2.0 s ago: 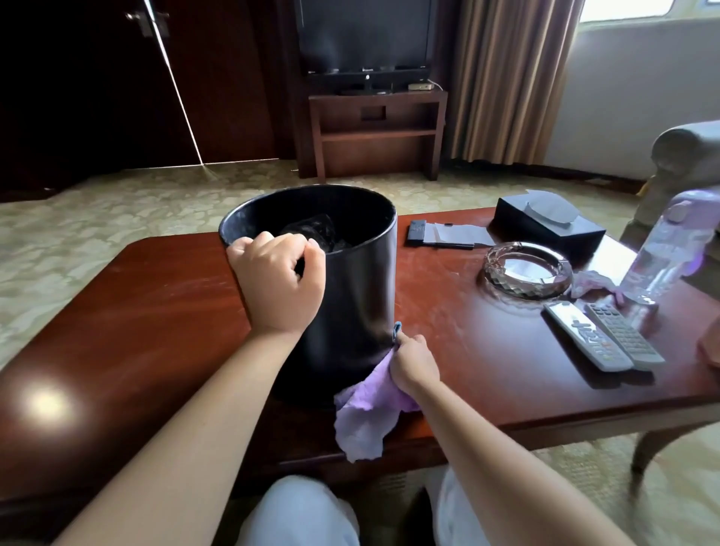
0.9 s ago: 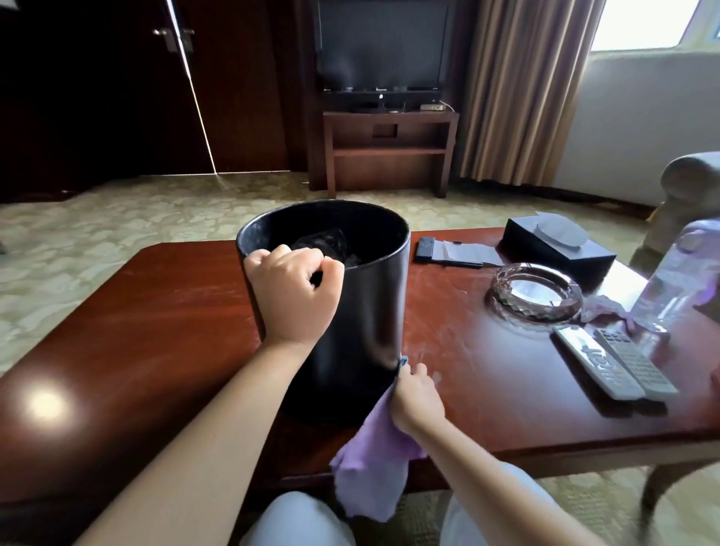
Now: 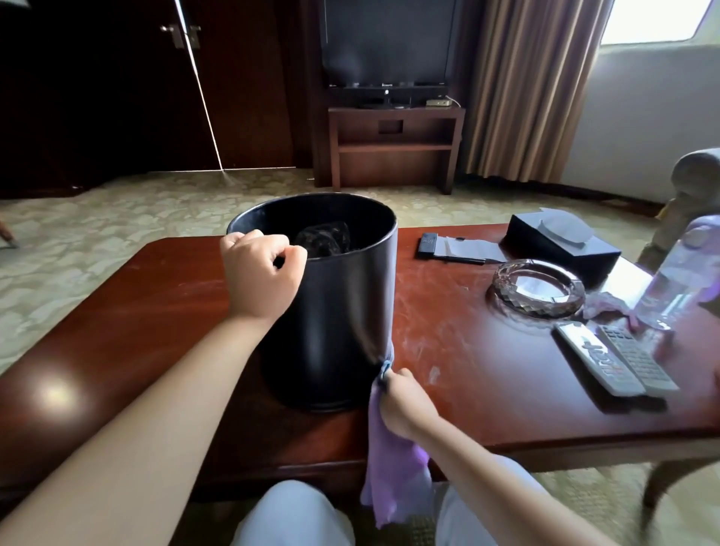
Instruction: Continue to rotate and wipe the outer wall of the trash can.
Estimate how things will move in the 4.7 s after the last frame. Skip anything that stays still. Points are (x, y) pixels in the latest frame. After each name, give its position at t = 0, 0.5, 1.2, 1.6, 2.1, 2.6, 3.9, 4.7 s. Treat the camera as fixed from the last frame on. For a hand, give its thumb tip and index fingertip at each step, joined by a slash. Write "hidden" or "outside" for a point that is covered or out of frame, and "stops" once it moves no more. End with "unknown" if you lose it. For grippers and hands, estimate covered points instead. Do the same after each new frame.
black round trash can: (323, 302) (340, 312) (305, 303) (313, 304) (311, 303) (309, 302) (321, 306) (320, 308)
purple cleaning cloth: (394, 459) (382, 446) (327, 320) (334, 414) (360, 349) (336, 337) (357, 349) (333, 422)
left hand: (290, 242)/(281, 269) (335, 235)/(333, 270) (282, 236)/(269, 271) (284, 240)/(272, 272) (281, 232)/(269, 273) (283, 234)/(269, 271) (303, 244)/(286, 283) (300, 247)/(286, 282)
right hand: (384, 382)/(383, 385) (385, 364)/(386, 368) (365, 250)/(376, 222) (385, 349)/(382, 336) (375, 250)/(358, 234) (359, 278)/(354, 238) (400, 254)/(394, 239) (393, 352)/(384, 353)

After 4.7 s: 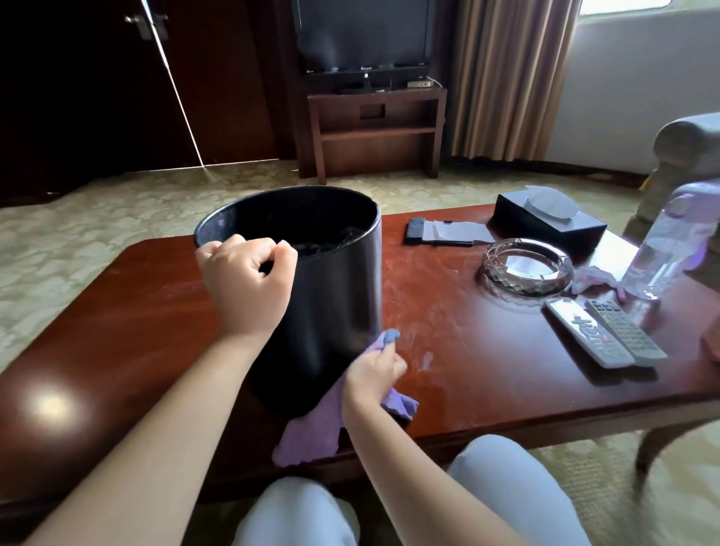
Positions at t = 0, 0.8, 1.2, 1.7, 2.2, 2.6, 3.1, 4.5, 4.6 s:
black round trash can: (304, 302) (304, 300) (302, 303) (339, 333) (327, 293) (326, 294) (324, 302) (351, 298) (352, 297)
purple cleaning cloth: (328, 414) (387, 411) (389, 423) (413, 444) (374, 409) (364, 339) (375, 358) (397, 341) (397, 340)
left hand: (278, 239)/(266, 277) (280, 238)/(274, 275) (279, 240)/(271, 277) (328, 236)/(324, 267) (311, 224)/(289, 264) (301, 233)/(286, 265) (293, 240)/(270, 270) (320, 236)/(318, 272) (320, 235)/(320, 272)
right hand: (385, 341)/(376, 342) (385, 355)/(382, 345) (387, 361)/(385, 339) (384, 373)/(385, 385) (401, 339)/(387, 336) (384, 266)/(387, 244) (385, 234)/(393, 198) (404, 228)/(389, 211) (405, 231)/(389, 228)

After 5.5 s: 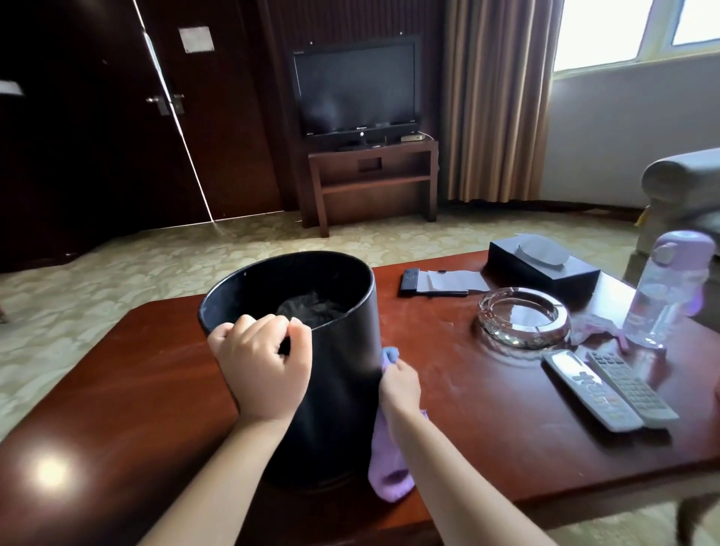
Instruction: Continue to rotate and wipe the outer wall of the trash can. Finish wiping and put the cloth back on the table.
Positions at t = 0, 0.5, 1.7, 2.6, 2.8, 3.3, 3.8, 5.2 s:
black round trash can: (321, 371) (319, 373) (319, 367) (295, 357) (313, 361) (308, 362) (299, 363) (299, 364)
left hand: (286, 314)/(284, 352) (287, 315)/(286, 350) (284, 315)/(281, 354) (262, 309)/(257, 343) (289, 296)/(285, 332) (286, 299)/(282, 340) (273, 301)/(272, 340) (273, 303)/(272, 341)
right hand: (384, 362)/(379, 374) (384, 356)/(368, 359) (388, 383)/(375, 390) (387, 384)/(377, 401) (381, 360)/(374, 371) (381, 372)/(374, 384) (377, 389)/(373, 395) (348, 441)/(349, 437)

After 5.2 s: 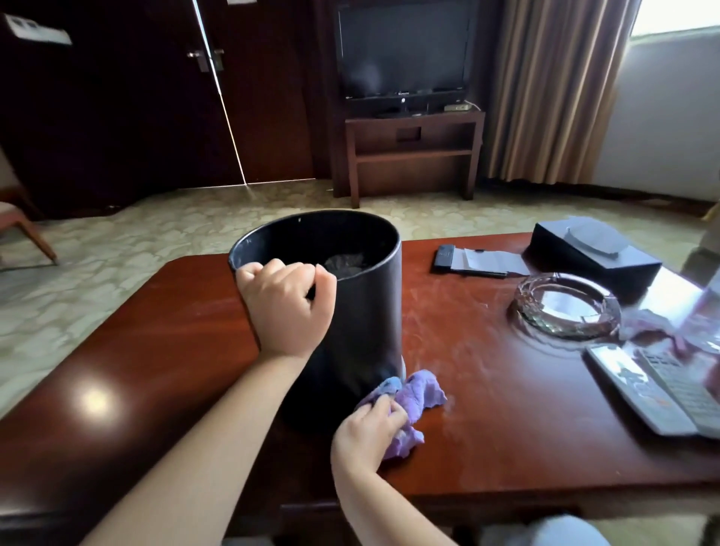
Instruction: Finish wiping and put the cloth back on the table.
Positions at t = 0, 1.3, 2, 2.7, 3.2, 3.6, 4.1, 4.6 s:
purple cleaning cloth: (411, 405) (460, 425) (342, 364) (408, 331) (398, 359) (394, 364) (368, 431) (399, 336)
left hand: (313, 260)/(309, 299) (297, 264)/(288, 300) (309, 268)/(308, 303) (306, 271)/(303, 304) (304, 268)/(302, 303) (292, 276)/(315, 295) (296, 277)/(307, 302) (279, 277)/(287, 303)
right hand: (373, 408)/(373, 404) (383, 434)/(371, 427) (367, 263)/(369, 239) (365, 293)/(381, 250) (341, 329)/(376, 286) (404, 259)/(390, 250) (398, 358)/(389, 362) (393, 223)/(372, 236)

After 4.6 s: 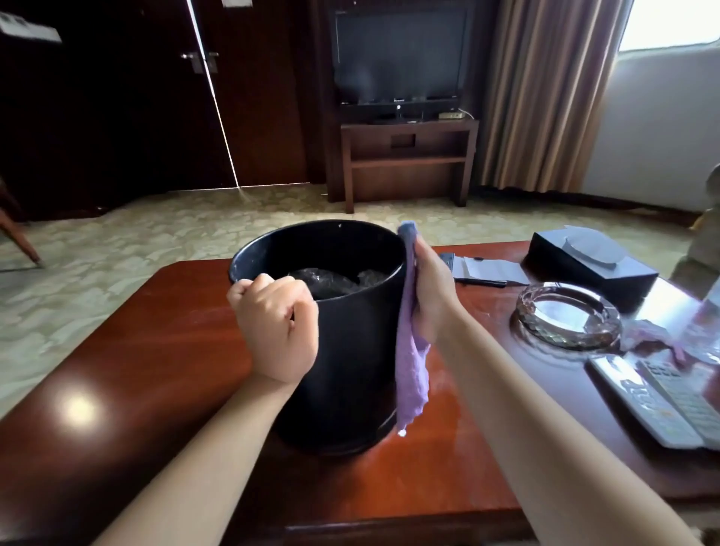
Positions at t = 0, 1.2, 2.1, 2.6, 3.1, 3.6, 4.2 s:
black round trash can: (331, 339) (323, 327) (286, 328) stops
purple cleaning cloth: (409, 349) (420, 455) (415, 389) (430, 388) (457, 395) (473, 302) (448, 352)
left hand: (293, 290)/(299, 317) (298, 343)/(288, 319) (395, 323)/(409, 326) (374, 344)/(391, 346) (350, 331)/(377, 341) (410, 254)/(419, 259) (391, 376)/(397, 377)
right hand: (404, 235)/(381, 247) (427, 352)/(418, 345) (450, 297)/(442, 287) (483, 292)/(461, 283) (565, 289)/(542, 301) (557, 257)/(537, 244) (528, 367)/(527, 370)

